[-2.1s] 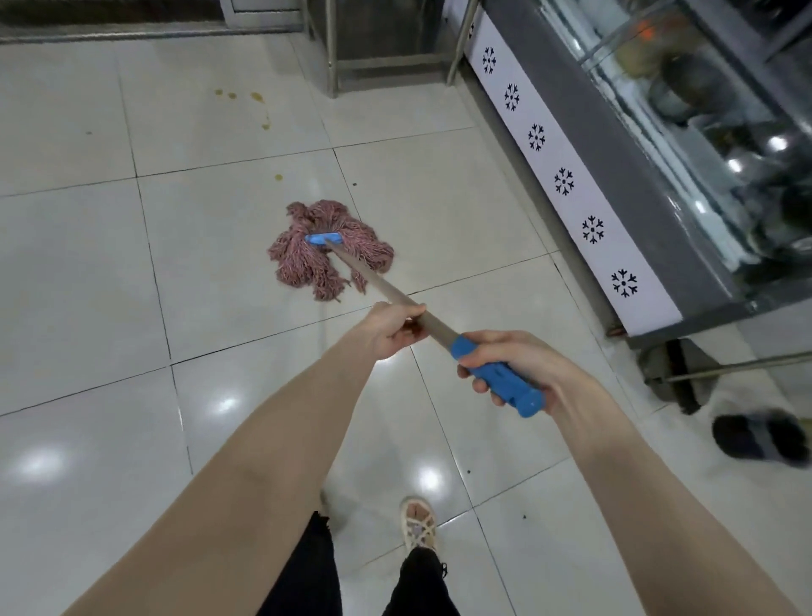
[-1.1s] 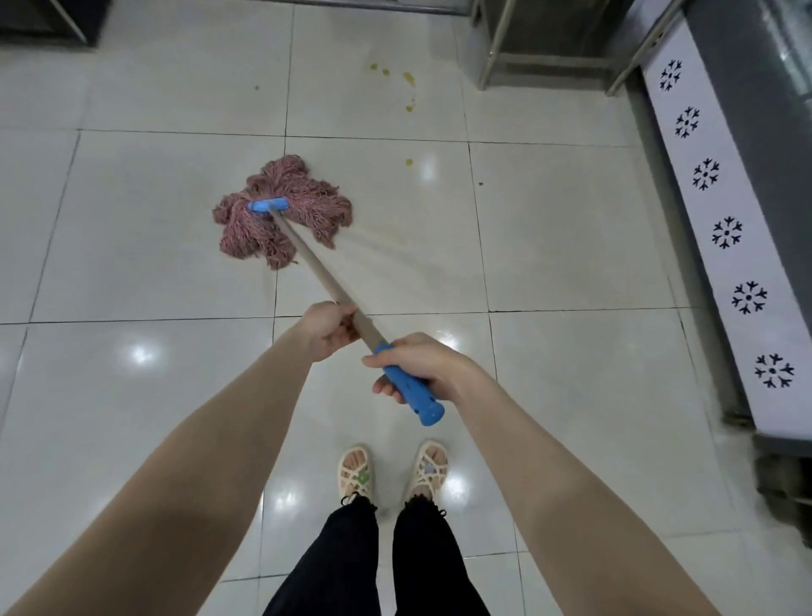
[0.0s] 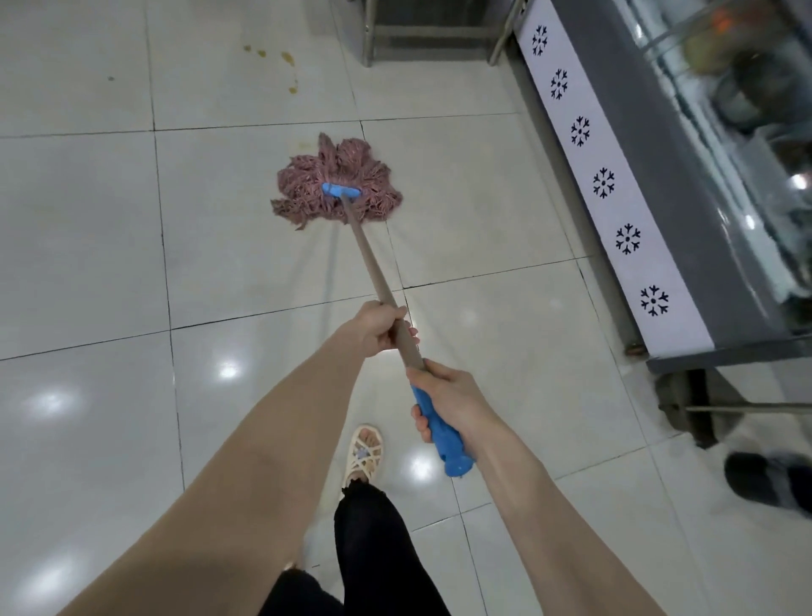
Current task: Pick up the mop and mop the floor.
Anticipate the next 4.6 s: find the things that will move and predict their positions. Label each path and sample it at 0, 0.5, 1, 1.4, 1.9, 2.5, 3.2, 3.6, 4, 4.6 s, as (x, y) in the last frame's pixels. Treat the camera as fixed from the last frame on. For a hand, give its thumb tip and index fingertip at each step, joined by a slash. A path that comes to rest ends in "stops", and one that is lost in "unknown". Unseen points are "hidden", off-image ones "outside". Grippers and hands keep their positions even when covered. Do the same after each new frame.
pink string mop with blue grip: (372, 267) (121, 463) outside outside outside (319, 464) (249, 135) (240, 18) outside outside
left hand: (406, 313)/(404, 316) (218, 475)/(219, 484) (70, 608)/(87, 597) outside/(248, 615) outside (373, 472)/(370, 468) (303, 183)/(305, 196) (293, 77)/(293, 90) (257, 42)/(260, 60) outside/(46, 7)
right hand: (405, 371)/(400, 376) outside/(180, 608) outside outside outside outside/(362, 605) (271, 196)/(289, 215) (266, 53)/(281, 67) (228, 25)/(242, 38) outside

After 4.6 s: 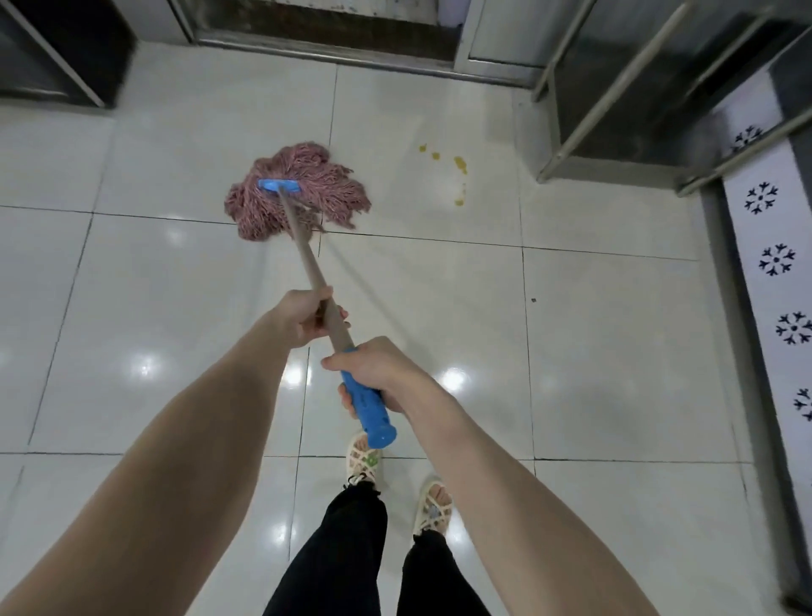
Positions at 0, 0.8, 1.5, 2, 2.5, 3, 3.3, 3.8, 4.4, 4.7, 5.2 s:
pink string mop with blue grip: (311, 264) (374, 270) (654, 390) (555, 396) (207, 487) (36, 606) outside outside (515, 482) (533, 332) (560, 170)
left hand: (333, 290)/(336, 305) (408, 306)/(409, 312) (652, 432)/(634, 428) (558, 423)/(544, 428) (267, 489)/(272, 495) (148, 569)/(158, 565) outside outside (527, 506)/(515, 502) (545, 368)/(529, 371) (570, 218)/(556, 233)
right hand: (324, 366)/(342, 369) (436, 372)/(442, 382) (689, 524)/(702, 547) (564, 535)/(583, 541) outside outside outside outside outside (561, 452)/(573, 467) (586, 239)/(599, 256)

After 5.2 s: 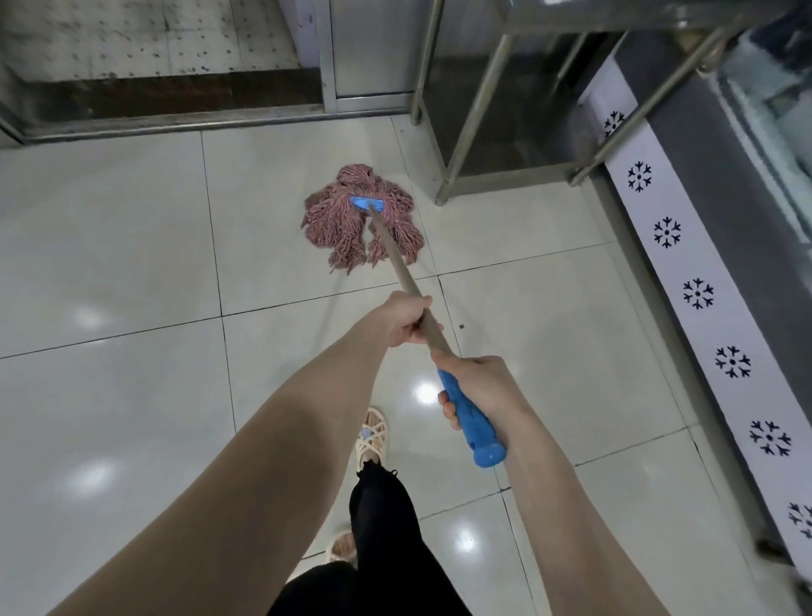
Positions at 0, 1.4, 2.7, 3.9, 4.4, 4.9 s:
pink string mop with blue grip: (398, 264) outside (332, 295) outside outside outside
left hand: (433, 299)/(427, 312) (23, 186)/(41, 205) (366, 333)/(367, 336) (76, 573)/(88, 571) outside outside
right hand: (429, 355)/(449, 369) outside (341, 398)/(355, 417) outside outside outside

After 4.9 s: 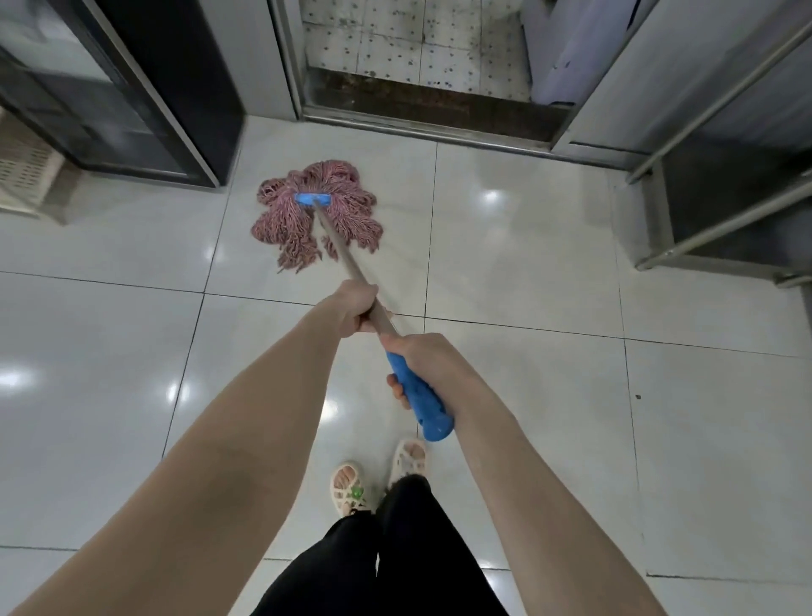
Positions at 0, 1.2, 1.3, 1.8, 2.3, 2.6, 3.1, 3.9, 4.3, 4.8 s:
pink string mop with blue grip: (345, 255) (346, 59) (353, 67) (501, 127) (767, 247) outside (787, 186) (788, 194) outside outside
left hand: (376, 288)/(375, 297) (370, 114)/(368, 129) (375, 123)/(373, 137) (513, 184)/(504, 193) (748, 296)/(729, 298) (791, 292)/(770, 294) (766, 229)/(741, 236) (760, 238)/(739, 242) (801, 346)/(775, 343) outside
right hand: (382, 339)/(385, 357) (387, 92)/(389, 119) (393, 99)/(397, 122) (572, 175)/(570, 194) outside outside outside outside outside outside

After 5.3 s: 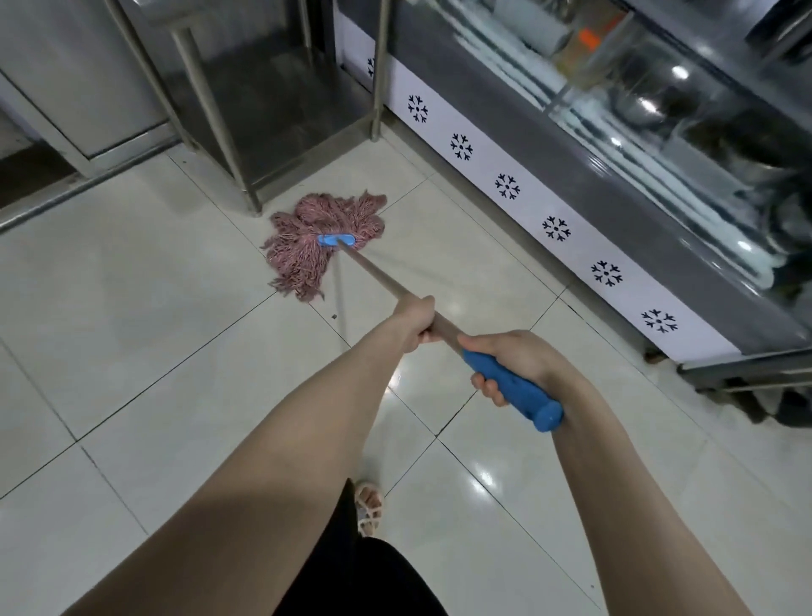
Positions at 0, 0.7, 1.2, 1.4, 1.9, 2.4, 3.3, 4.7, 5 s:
pink string mop with blue grip: (384, 278) (353, 122) (410, 126) (468, 147) (591, 213) (479, 277) (323, 464) outside outside
left hand: (430, 301)/(431, 305) (375, 153)/(375, 169) (435, 162)/(429, 175) (490, 183)/(477, 192) (592, 244)/(579, 249) (484, 302)/(475, 311) (349, 462)/(345, 454) outside outside
right hand: (455, 338)/(463, 360) (388, 147)/(394, 162) (467, 155)/(467, 180) (532, 181)/(534, 200) (634, 259)/(638, 274) (523, 348)/(532, 355) (419, 533)/(432, 536) outside outside

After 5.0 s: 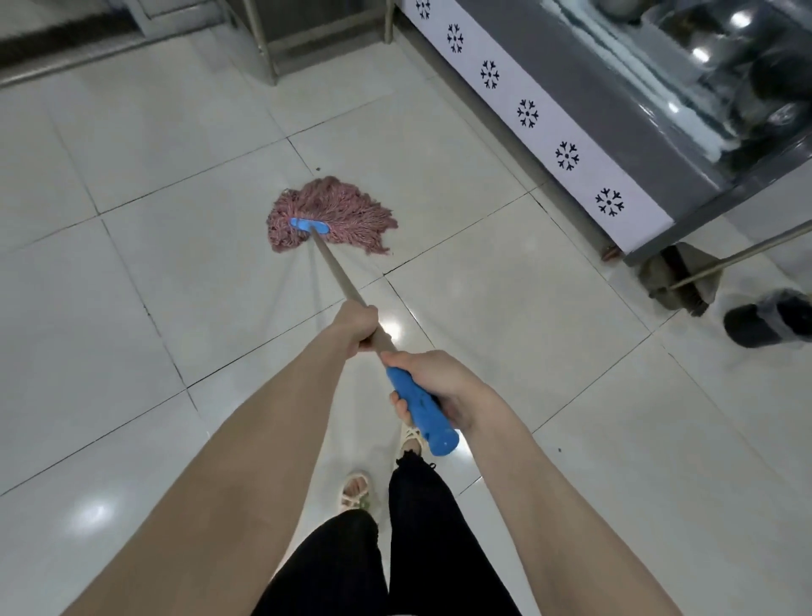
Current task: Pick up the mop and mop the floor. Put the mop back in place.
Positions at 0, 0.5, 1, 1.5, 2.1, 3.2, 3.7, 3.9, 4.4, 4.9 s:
pink string mop with blue grip: (341, 277) (218, 389) (382, 476) outside outside (797, 487) (780, 283) (783, 228) (770, 147) (716, 145)
left hand: (370, 311)/(371, 315) (271, 401)/(281, 400) (427, 485)/(431, 484) outside outside outside outside/(809, 235) outside/(810, 182) (805, 131)/(800, 136) (741, 140)/(738, 145)
right hand: (378, 359)/(393, 378) (281, 464)/(303, 476) (486, 602)/outside outside outside outside outside outside outside outside/(808, 70)

